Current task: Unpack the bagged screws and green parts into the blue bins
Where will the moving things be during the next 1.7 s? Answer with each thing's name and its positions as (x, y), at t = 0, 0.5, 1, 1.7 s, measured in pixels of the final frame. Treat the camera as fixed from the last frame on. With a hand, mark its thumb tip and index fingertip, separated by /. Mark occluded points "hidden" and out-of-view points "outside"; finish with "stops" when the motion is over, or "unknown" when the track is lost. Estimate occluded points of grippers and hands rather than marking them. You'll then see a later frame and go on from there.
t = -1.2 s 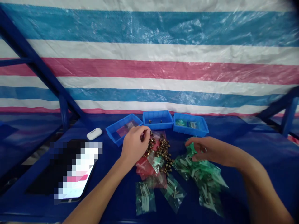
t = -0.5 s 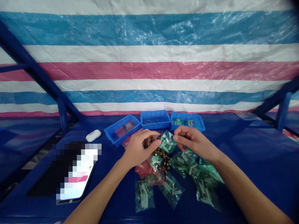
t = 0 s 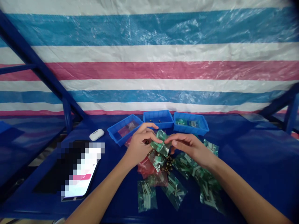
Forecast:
left hand: (157, 141)/(161, 144) (150, 130)/(154, 128) (150, 130)/(154, 129) (151, 132)/(154, 131)
right hand: (173, 143)/(166, 143) (174, 137)/(169, 143) (174, 134)/(169, 138) (190, 145)/(200, 143)

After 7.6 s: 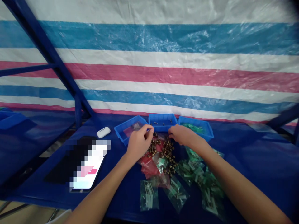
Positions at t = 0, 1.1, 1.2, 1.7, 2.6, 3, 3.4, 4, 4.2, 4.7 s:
pink bag of screws: (163, 138) (165, 136) (166, 136) (164, 131) (166, 126) (161, 130) (164, 129) (161, 133) (160, 135) (158, 135)
left hand: (153, 131)/(154, 131) (156, 135)/(156, 138) (157, 135)/(155, 137) (159, 133)/(157, 135) (158, 130)/(158, 126) (154, 128)/(156, 130) (143, 120)/(155, 124) (153, 129)/(160, 138) (154, 130)/(160, 137) (166, 143)/(165, 137)
right hand: (171, 135)/(171, 136) (176, 128)/(176, 129) (175, 127)/(174, 128) (166, 121)/(163, 117) (169, 115)/(167, 120) (166, 124)/(167, 125) (167, 120)/(174, 127) (166, 118)/(173, 126) (164, 123)/(170, 131) (161, 125)/(163, 128)

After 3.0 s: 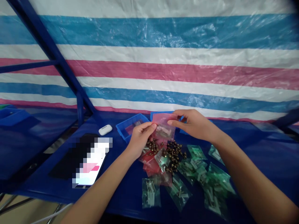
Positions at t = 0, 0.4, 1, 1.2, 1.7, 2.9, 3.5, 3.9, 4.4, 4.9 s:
pink bag of screws: (164, 128) (166, 127) (164, 131) (163, 133) (160, 133) (162, 123) (162, 124) (142, 108) (131, 127) (131, 128)
left hand: (156, 126)/(158, 128) (145, 118)/(157, 122) (155, 127)/(162, 136) (157, 128)/(162, 135) (168, 141)/(168, 135) (163, 133)/(160, 123) (152, 131)/(155, 127) (165, 144)/(161, 136) (163, 145)/(160, 144) (163, 146)/(160, 146)
right hand: (168, 121)/(170, 123) (169, 118)/(177, 125) (169, 116)/(176, 124) (166, 121)/(172, 129) (164, 122)/(166, 126) (169, 121)/(169, 119) (165, 112)/(165, 110) (149, 105)/(144, 94) (134, 123)/(132, 115) (139, 121)/(135, 117)

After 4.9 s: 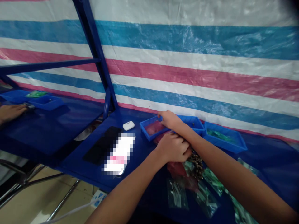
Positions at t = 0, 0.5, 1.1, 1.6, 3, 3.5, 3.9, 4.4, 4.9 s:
pink bag of screws: hidden (185, 145) (185, 145) (197, 144) (213, 135) (216, 131) (212, 132) (220, 145) (216, 133)
left hand: (190, 149)/(185, 148) (170, 128)/(162, 128) (185, 134)/(182, 131) (190, 146)/(190, 141) (184, 123)/(194, 133) (187, 124)/(194, 131) (193, 132)/(191, 131) (192, 143)/(196, 146) (197, 139)/(192, 135)
right hand: (162, 121)/(158, 117) (184, 126)/(183, 131) (191, 142)/(191, 143) (201, 138)/(201, 140) (224, 132)/(222, 136) (218, 135)/(218, 139) (208, 138)/(201, 133) (211, 143)/(209, 143) (206, 141)/(204, 142)

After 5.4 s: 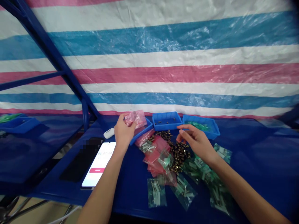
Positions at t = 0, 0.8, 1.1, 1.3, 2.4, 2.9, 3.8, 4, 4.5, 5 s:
pink bag of screws: (135, 119) (138, 125) (136, 129) stops
small green bag of parts: hidden hidden hidden hidden hidden hidden (200, 152) (200, 142) (173, 140) (194, 122)
left hand: (136, 122)/(131, 116) (137, 124)/(139, 124) (138, 125)/(136, 125) (139, 126)/(137, 129) (164, 138)/(166, 138) (163, 138)/(166, 139) (163, 138)/(163, 140) (163, 137)/(163, 138) (171, 143)/(167, 144) (166, 135)/(167, 134)
right hand: (180, 131)/(177, 129) (179, 133)/(176, 131) (179, 133)/(177, 135) (180, 132)/(178, 135) (182, 146)/(181, 148) (178, 127)/(177, 124) (200, 156)/(195, 147) (196, 143)/(198, 141) (177, 140)/(178, 139) (197, 125)/(197, 129)

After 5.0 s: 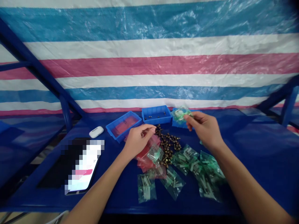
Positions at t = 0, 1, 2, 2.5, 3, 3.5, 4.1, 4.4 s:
clear green bag of white parts: (156, 154) (156, 154) (160, 134) (161, 128) (161, 135) (160, 136) (163, 128) (177, 114)
left hand: (154, 130)/(157, 129) (152, 130)/(153, 129) (160, 137)/(156, 135) (156, 133)/(159, 133) (160, 138)/(160, 133) (157, 134)/(160, 131) (153, 133)/(161, 129) (152, 130)/(156, 122)
right hand: (185, 117)/(185, 121) (162, 157)/(154, 145) (165, 137)/(165, 135) (168, 134)/(161, 134) (165, 134)/(165, 126) (166, 134)/(165, 137) (171, 133)/(165, 130) (179, 123)/(177, 114)

